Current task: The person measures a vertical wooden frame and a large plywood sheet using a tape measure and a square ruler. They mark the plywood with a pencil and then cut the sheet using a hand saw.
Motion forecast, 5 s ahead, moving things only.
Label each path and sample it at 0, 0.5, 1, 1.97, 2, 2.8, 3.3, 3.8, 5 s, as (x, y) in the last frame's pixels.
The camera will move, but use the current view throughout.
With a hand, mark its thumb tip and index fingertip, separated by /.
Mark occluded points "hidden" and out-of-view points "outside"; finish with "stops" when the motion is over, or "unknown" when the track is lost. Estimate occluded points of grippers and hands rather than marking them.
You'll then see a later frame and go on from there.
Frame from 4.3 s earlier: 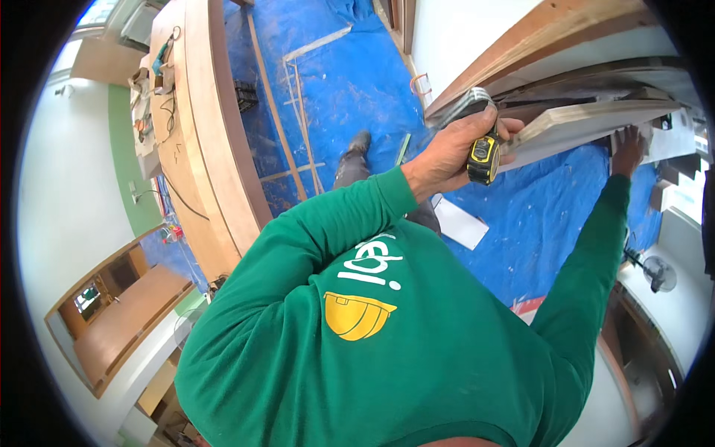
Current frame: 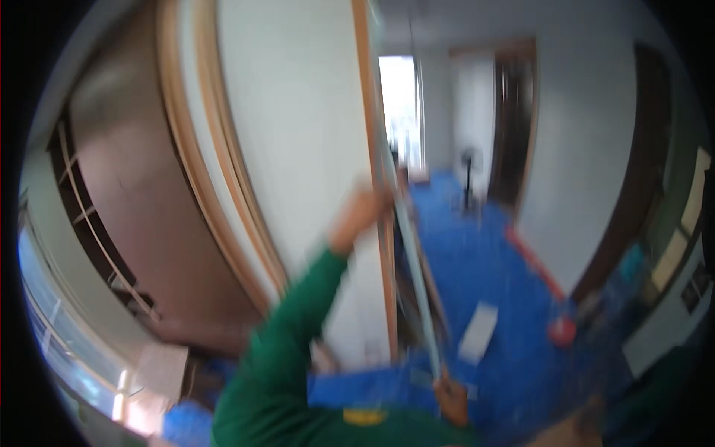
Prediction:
yellow and black tape measure: (447, 389) outside (471, 428) hidden hidden (455, 421) (414, 425) (451, 415) (307, 380)
yellow pencil: hidden hidden hidden hidden hidden hidden hidden (470, 397) (416, 400)
right hand: (438, 387)/(436, 389) outside outside outside outside (489, 429)/(481, 432) (456, 433)/(449, 434) (453, 404)/(459, 403) (403, 408)/(405, 417)

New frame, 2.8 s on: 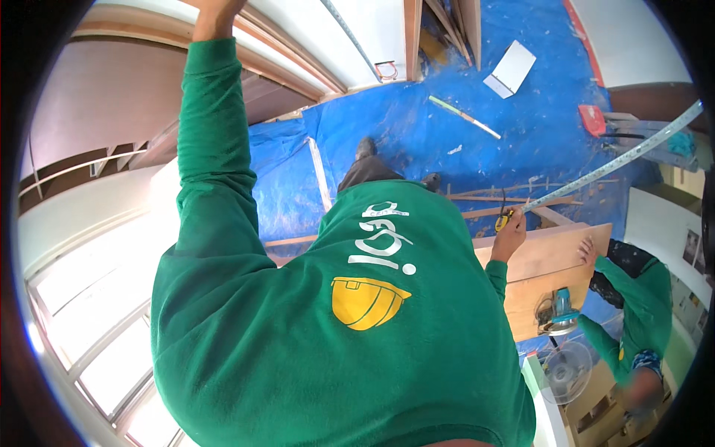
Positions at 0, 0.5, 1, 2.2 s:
yellow and black tape measure: (505, 220) (453, 216) (508, 220) (279, 199)
yellow pencil: hidden hidden (536, 196) (473, 201)
left hand: outside outside outside (175, 2)/(188, 3)
right hand: (520, 210)/(509, 208) (494, 218)/(483, 213) (514, 204)/(515, 194) (452, 215)/(447, 213)

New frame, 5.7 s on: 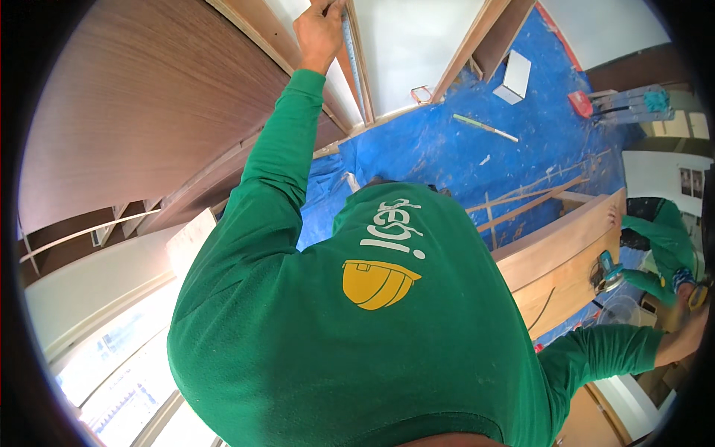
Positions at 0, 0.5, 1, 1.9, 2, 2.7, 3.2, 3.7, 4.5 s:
left hand: outside/(336, 2) outside/(336, 2) (339, 8)/(336, 12) (346, 13)/(337, 19) (344, 12)/(335, 18) (349, 12)/(342, 13) (339, 18)/(337, 16) (338, 18)/(335, 23) (335, 16)/(333, 15)

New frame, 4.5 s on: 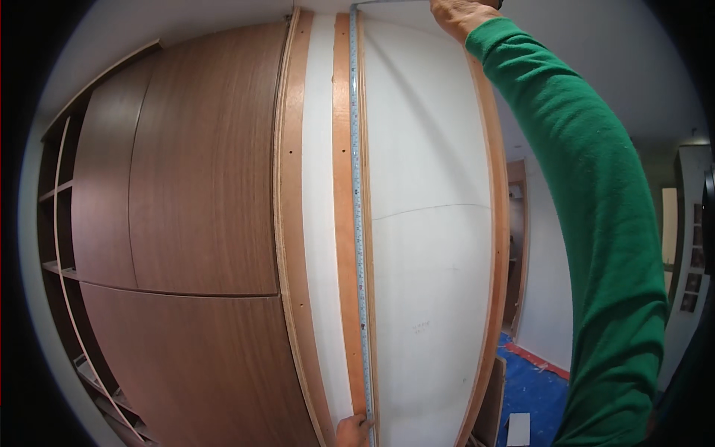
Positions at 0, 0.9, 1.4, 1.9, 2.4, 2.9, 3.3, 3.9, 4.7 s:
yellow and black tape measure: (489, 3) (502, 12) (499, 8) (485, 11) (480, 14) (476, 12) (474, 16) (474, 11) (469, 12)
right hand: (467, 9)/outside (472, 20)/(479, 12) (471, 23)/(479, 17) (460, 25)/(468, 22) (456, 29)/(464, 25) (451, 26)/(456, 18) (448, 26)/(451, 14) (445, 26)/(445, 11) (439, 26)/(433, 7)

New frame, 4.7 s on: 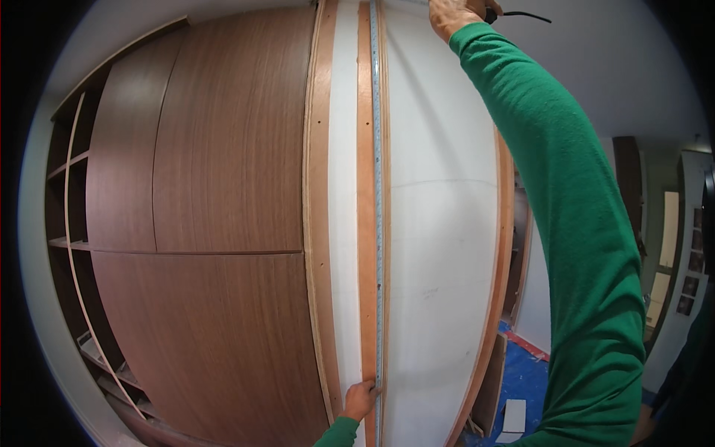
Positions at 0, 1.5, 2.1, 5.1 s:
yellow and black tape measure: (484, 11) (483, 12) (483, 11) (629, 398)
left hand: (381, 389)/(372, 392) (381, 389)/(373, 391) (382, 389)/(373, 390) (586, 430)/(584, 435)
right hand: (457, 20)/(452, 3) (458, 36)/(459, 13) (457, 32)/(454, 9) unknown

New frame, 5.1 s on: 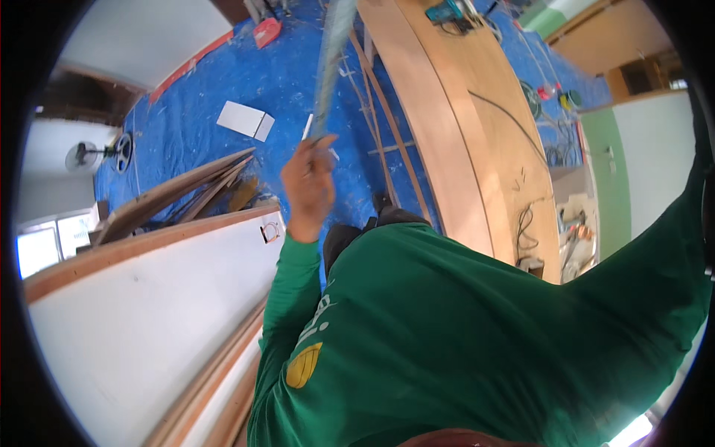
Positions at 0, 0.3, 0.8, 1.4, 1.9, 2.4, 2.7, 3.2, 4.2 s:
yellow and black tape measure: (333, 61) (541, 123) (434, 353) (422, 348) (449, 310) (454, 227) (465, 200) (441, 154) (358, 7)
left hand: (318, 141)/(324, 140) (396, 164)/(400, 165) (395, 238)/(397, 238) (455, 336)/(462, 322) (449, 320)/(453, 307) (408, 174)/(410, 167) (440, 181)/(438, 172) (442, 165)/(442, 160) (358, 9)/(361, 10)
right hand: outside (592, 132)/(595, 126) (426, 350)/(432, 357) (439, 347)/(431, 341) (460, 334)/(458, 328) (473, 351)/(473, 347) (476, 350)/(472, 343) (429, 313)/(427, 315) (383, 223)/(382, 228)

